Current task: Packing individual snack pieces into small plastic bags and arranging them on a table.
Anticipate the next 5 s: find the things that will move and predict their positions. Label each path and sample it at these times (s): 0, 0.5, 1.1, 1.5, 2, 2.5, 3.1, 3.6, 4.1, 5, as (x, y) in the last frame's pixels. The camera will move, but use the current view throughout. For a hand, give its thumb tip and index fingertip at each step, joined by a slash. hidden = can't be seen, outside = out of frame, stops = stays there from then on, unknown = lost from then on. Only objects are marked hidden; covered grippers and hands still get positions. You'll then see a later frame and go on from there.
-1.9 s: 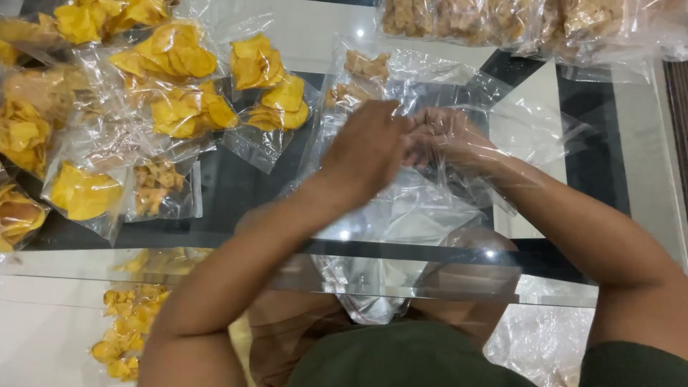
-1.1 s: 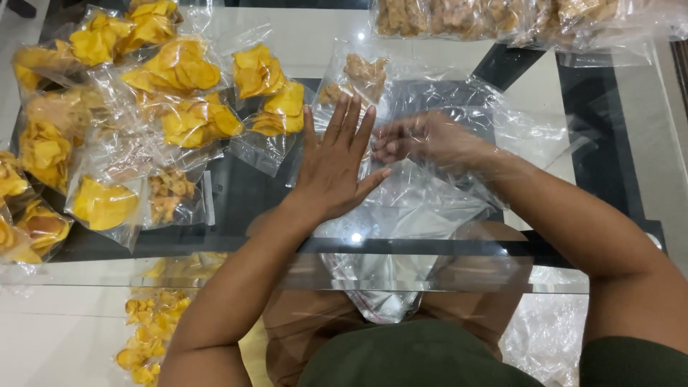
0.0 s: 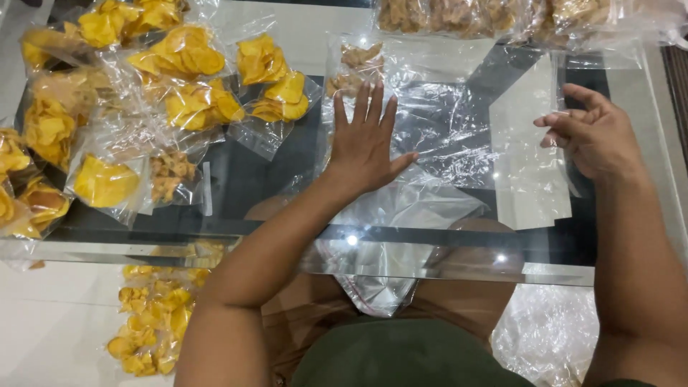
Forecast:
small bag of brown snack pieces: (172, 175) (172, 175) (188, 174) (310, 120) (259, 15) (114, 0) (452, 122) (442, 133) (433, 96) (434, 100)
small bag of yellow chips: (105, 183) (105, 183) (127, 195) (296, 152) (277, 62) (243, 54) stops
left hand: (419, 155)/(393, 96) (320, 123)/(280, 95) (177, 195)/(173, 187) (268, 125)/(276, 117) (221, 35)/(223, 41) (76, 28)/(92, 33) (428, 114)/(429, 111) (429, 120)/(432, 112) (423, 107)/(422, 104) (412, 111)/(411, 111)
right hand: (548, 118)/(563, 91) (570, 100)/(587, 82) (499, 92)/(504, 70) (430, 134)/(423, 113) (420, 158)/(408, 131) (431, 150)/(416, 130) (488, 98)/(480, 96) (463, 123)/(465, 110) (456, 113)/(449, 106) (456, 115)/(456, 107)

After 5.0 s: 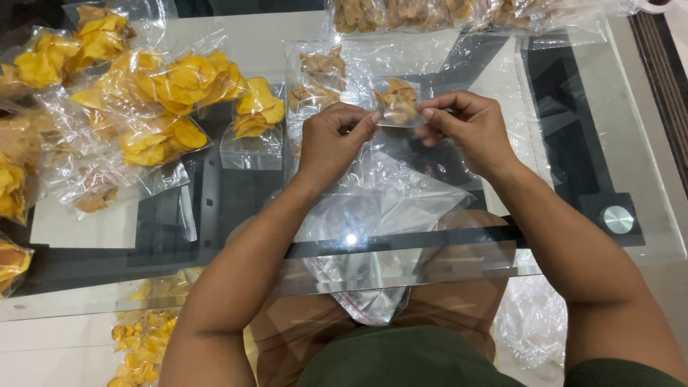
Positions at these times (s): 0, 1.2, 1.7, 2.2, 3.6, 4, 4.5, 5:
left hand: (376, 117)/(376, 117) (368, 120)/(377, 110) (371, 127)/(378, 112) (378, 125)/(381, 116) (371, 130)/(378, 119) (375, 127)/(378, 122) (371, 123)/(371, 112) (369, 130)/(378, 112)
right hand: (423, 114)/(422, 106) (424, 118)/(422, 106) (423, 125)/(419, 111) (420, 123)/(419, 113) (420, 129)/(419, 119) (420, 127)/(418, 120) (424, 121)/(424, 108) (421, 132)/(420, 111)

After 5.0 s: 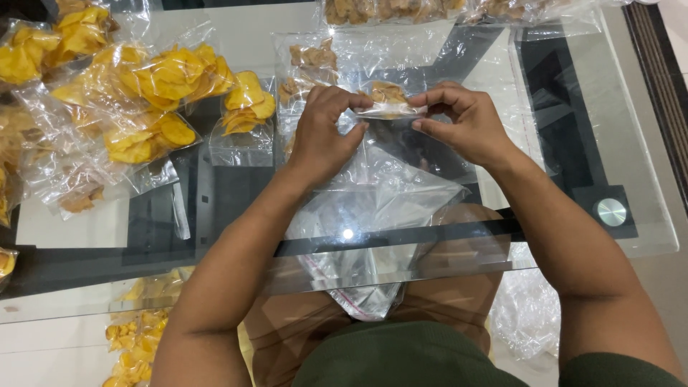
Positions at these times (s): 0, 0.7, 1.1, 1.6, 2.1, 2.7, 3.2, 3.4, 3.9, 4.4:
small bag of brown snack pieces: (387, 99) (389, 105) (392, 110) (432, 74) (572, 40) (493, 88) (404, 109) (401, 114) (381, 77) (369, 72)
left hand: (361, 125)/(370, 107) (366, 111)/(368, 93) (382, 117)/(375, 107) (395, 120)/(376, 69) (379, 123)/(370, 102) (376, 111)/(374, 97) (374, 120)/(378, 105) (374, 119)/(379, 105) (376, 124)/(381, 106) (352, 117)/(347, 79)
right hand: (414, 127)/(413, 105) (421, 110)/(414, 94) (416, 114)/(414, 89) (462, 77)/(464, 72) (617, 21)/(612, 36) (527, 74)/(526, 79) (440, 109)/(437, 105) (441, 116)/(438, 112) (415, 79)/(414, 74) (402, 76)/(410, 74)

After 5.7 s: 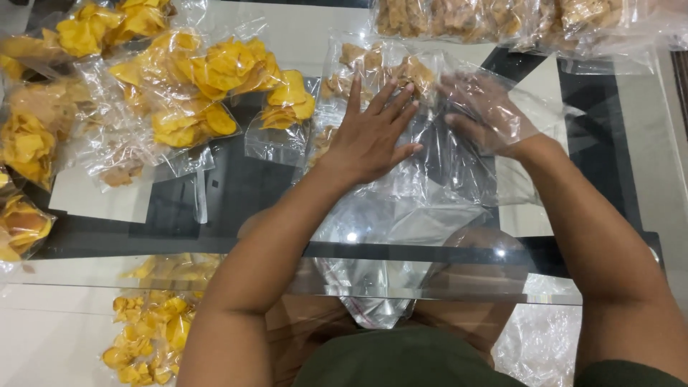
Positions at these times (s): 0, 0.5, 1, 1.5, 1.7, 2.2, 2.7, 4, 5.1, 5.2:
small bag of golden speckled crackers: (43, 104) (43, 104) (43, 104) (43, 104) (43, 104) (43, 104) (60, 95) (429, 174) (429, 197) (429, 198)
left hand: (423, 147)/(419, 100) (427, 146)/(417, 99) (426, 146)/(416, 98) (423, 140)/(419, 87) (302, 68)/(289, 36) (82, 124)/(84, 164) outside/(4, 58) (428, 143)/(422, 130) (426, 126)/(426, 112) (426, 126)/(429, 112)
right hand: (449, 119)/(438, 83) (636, 32)/(555, 78) (572, 75)/(567, 88) (558, 80)/(570, 89) (564, 78)/(576, 69) (539, 90)/(544, 82) (560, 78)/(562, 74) (429, 143)/(434, 131) (451, 126)/(445, 111) (452, 127)/(445, 111)

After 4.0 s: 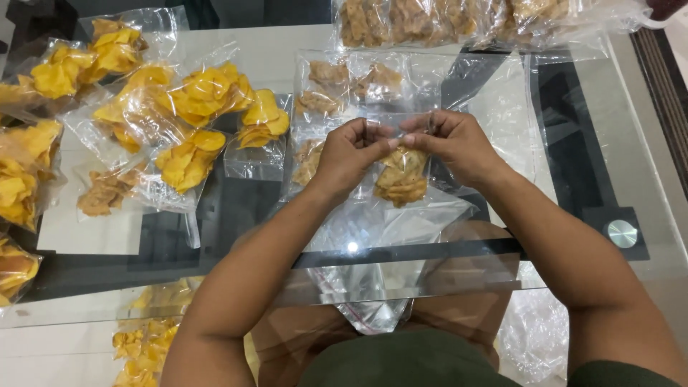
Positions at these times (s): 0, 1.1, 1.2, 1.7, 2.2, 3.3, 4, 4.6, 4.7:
small bag of golden speckled crackers: (402, 174) (405, 196) (404, 197) (406, 193) (405, 197) (406, 189) (402, 180) stops
left hand: (398, 144)/(391, 133) (392, 128)/(392, 115) (392, 128)/(394, 114) (383, 128)/(391, 113) (388, 129)/(385, 129) (381, 134)/(387, 121) (370, 131)/(389, 119) (383, 135)/(384, 122) (382, 135)/(385, 121)
right hand: (398, 144)/(402, 132) (418, 126)/(411, 112) (419, 126)/(411, 112) (421, 126)/(412, 113) (417, 128)/(409, 123) (415, 131)/(413, 117) (425, 126)/(419, 113) (424, 128)/(412, 115) (424, 124)/(410, 112)

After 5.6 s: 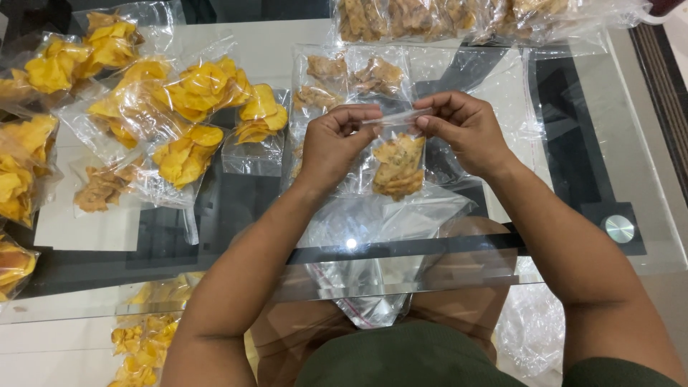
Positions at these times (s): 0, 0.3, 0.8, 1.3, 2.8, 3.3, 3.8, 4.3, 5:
small bag of golden speckled crackers: (399, 164) (395, 160) (398, 150) (390, 148) (380, 105) (499, 36) (553, 99) (488, 99) (407, 122)
left hand: (382, 128)/(379, 110) (376, 128)/(382, 106) (394, 153)/(386, 107) (386, 139)/(387, 110) (411, 146)/(425, 126) (378, 120)/(370, 69) (329, 101)/(327, 86) (330, 100)/(327, 84) (369, 129)/(349, 84)
right hand: (419, 121)/(416, 103) (418, 122)/(417, 108) (422, 116)/(423, 109) (421, 121)/(418, 117) (421, 123)/(410, 124) (543, 42)/(536, 52) (604, 90)/(588, 98) (523, 89)/(517, 95) (455, 122)/(442, 122)

